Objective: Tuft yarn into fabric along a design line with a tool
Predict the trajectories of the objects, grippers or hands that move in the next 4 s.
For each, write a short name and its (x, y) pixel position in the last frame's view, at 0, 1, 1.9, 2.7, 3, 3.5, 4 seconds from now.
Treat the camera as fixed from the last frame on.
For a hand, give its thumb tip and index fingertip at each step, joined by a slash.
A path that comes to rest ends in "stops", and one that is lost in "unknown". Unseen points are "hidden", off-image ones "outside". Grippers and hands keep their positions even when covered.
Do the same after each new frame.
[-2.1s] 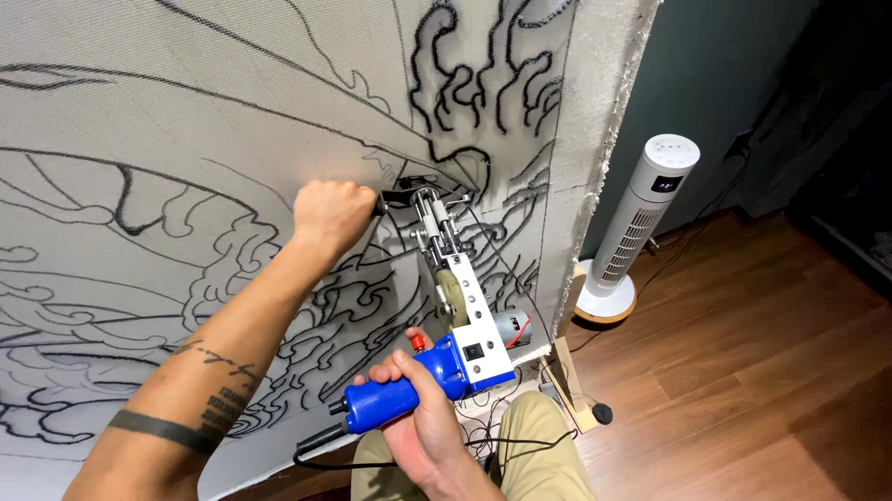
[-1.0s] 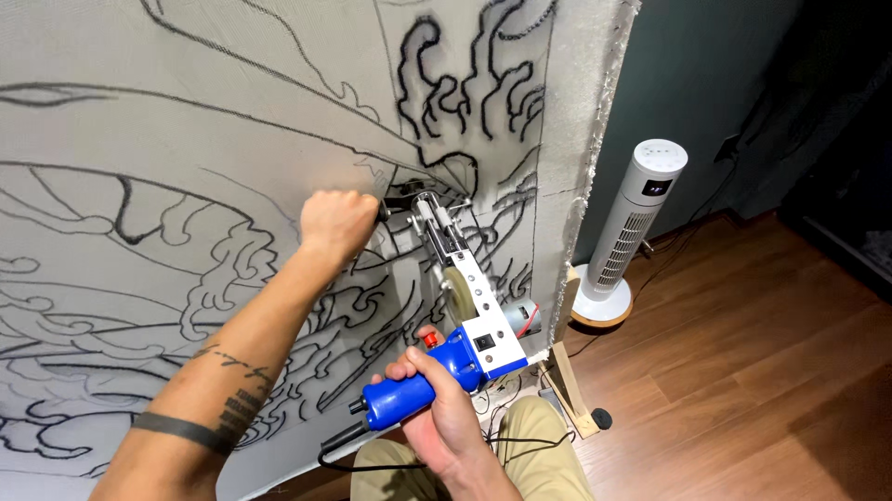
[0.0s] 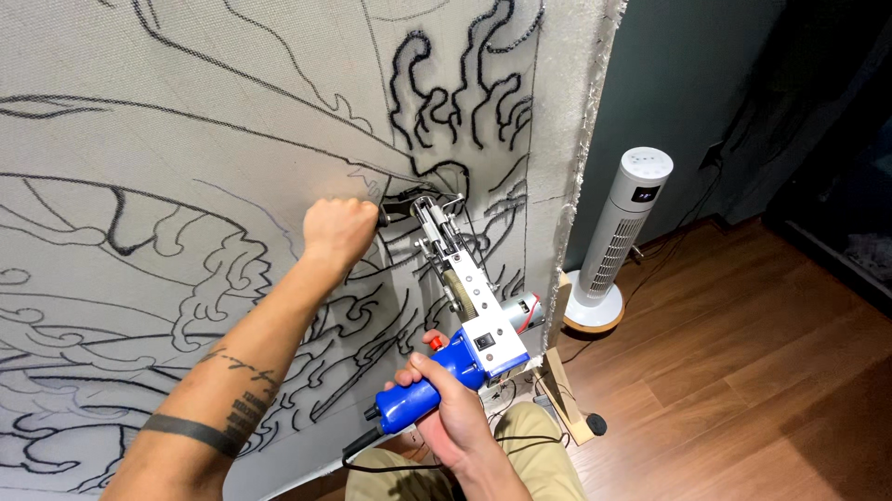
blue and white tufting gun: (477, 306) (480, 302) (496, 317) (612, 340) (636, 338) (665, 342) (681, 349)
left hand: (356, 222)/(359, 230) (355, 218)/(361, 230) (380, 231)/(378, 241) (461, 269)/(453, 234) (404, 178)/(425, 160) (442, 268)/(443, 232) (464, 186)/(472, 192)
right hand: (413, 357)/(428, 339) (419, 356)/(434, 335) (461, 356)/(459, 342) (608, 418)/(608, 396) (652, 393)/(658, 412) (665, 408)/(674, 427) (669, 421)/(668, 416)

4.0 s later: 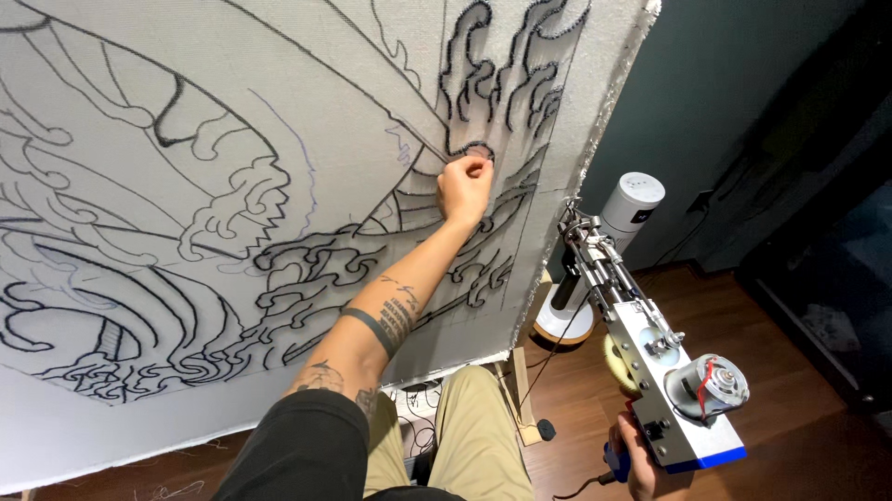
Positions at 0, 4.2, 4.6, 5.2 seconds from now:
blue and white tufting gun: (648, 351) (437, 371) (439, 332) (429, 294)
left hand: (486, 164)/(492, 171) (342, 405)/(362, 385) (337, 313)/(356, 332) (349, 256)/(330, 292)

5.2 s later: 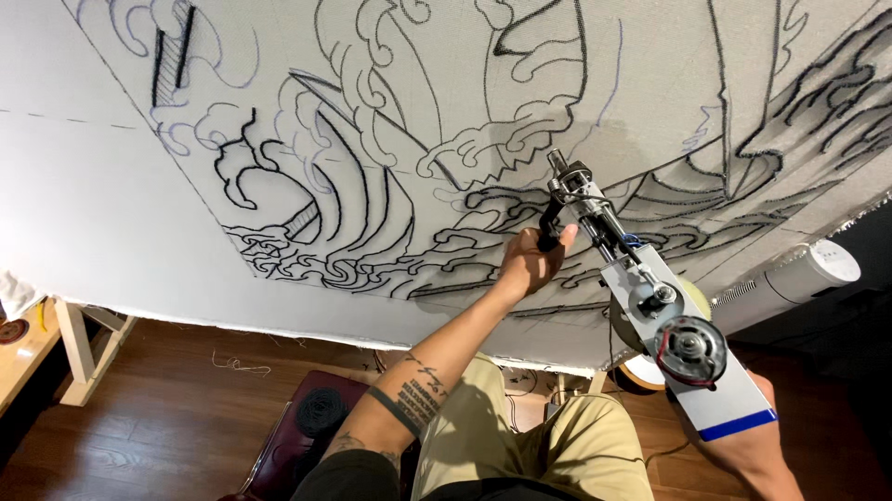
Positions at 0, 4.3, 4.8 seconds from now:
blue and white tufting gun: (648, 295) (644, 270) (654, 272)
left hand: (577, 227)/(541, 256) (561, 229)/(562, 233) (578, 233)/(582, 240)
right hand: (672, 391)/(682, 378) (721, 360)/(713, 293) (738, 366)/(723, 294)

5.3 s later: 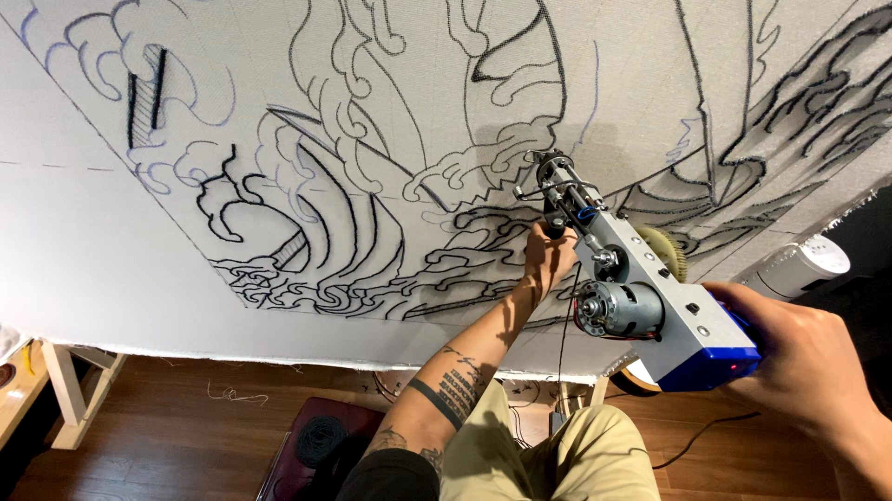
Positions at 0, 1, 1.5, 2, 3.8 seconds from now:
blue and white tufting gun: (638, 276) (621, 243) (626, 228) (629, 225) (623, 207)
left hand: (551, 226)/(551, 237) (567, 209)/(564, 222) (538, 214)/(547, 198) (554, 204)/(555, 213) (556, 194)/(553, 196)
right hand: (716, 368)/(703, 293) (712, 318)/(693, 253) (706, 310)/(689, 241) (693, 313)/(688, 253) (703, 272)/(685, 210)

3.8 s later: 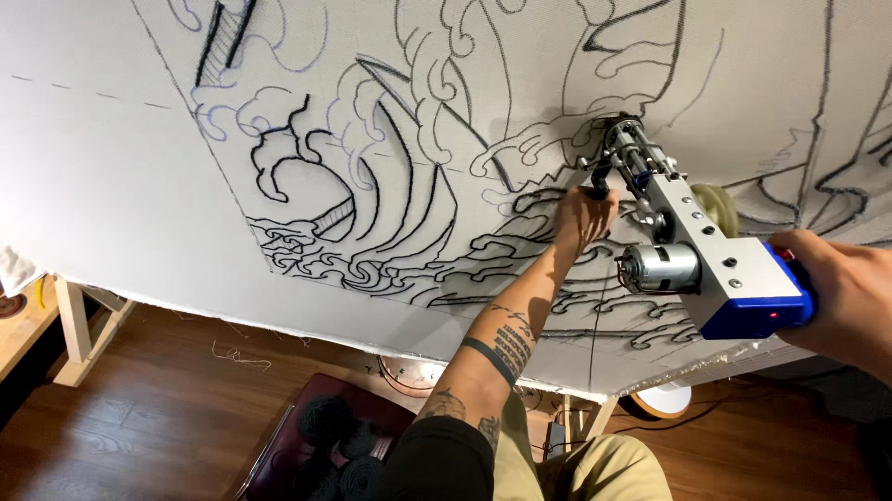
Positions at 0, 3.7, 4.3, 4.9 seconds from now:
blue and white tufting gun: (686, 234) (719, 340) (770, 316) (784, 329)
left hand: (605, 209)/(602, 210) (597, 249)/(601, 247) (610, 210)/(592, 218) (613, 127)/(568, 152)
right hand: (777, 318)/(769, 248) (793, 429)/(792, 349) (774, 413)/(786, 409) (783, 429)/(790, 430)

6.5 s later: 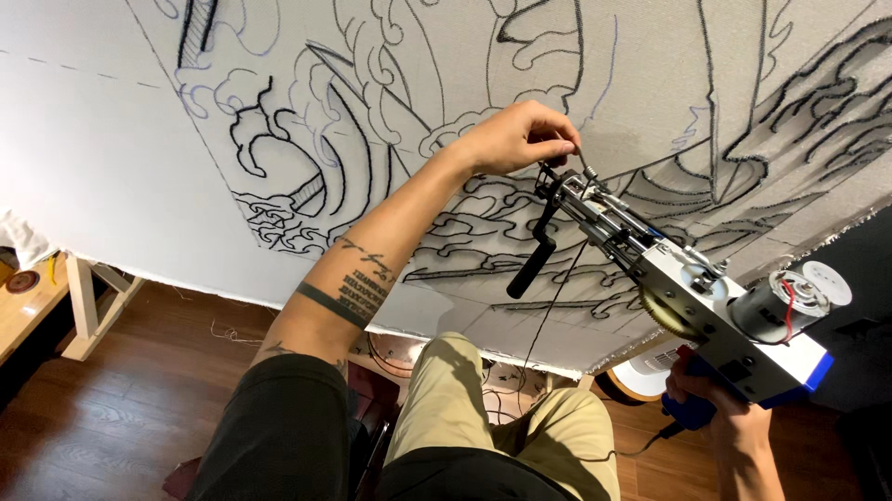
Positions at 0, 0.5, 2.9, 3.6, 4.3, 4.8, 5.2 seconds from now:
blue and white tufting gun: (686, 285) (680, 292) (562, 289) (529, 278) (519, 272) (516, 269) (516, 264)
left hand: (572, 149)/(577, 157) (547, 213)/(556, 230) (516, 209)/(495, 227) (494, 211)/(469, 214) (486, 209)/(464, 211) (486, 211)/(464, 212) (486, 202)/(470, 214)

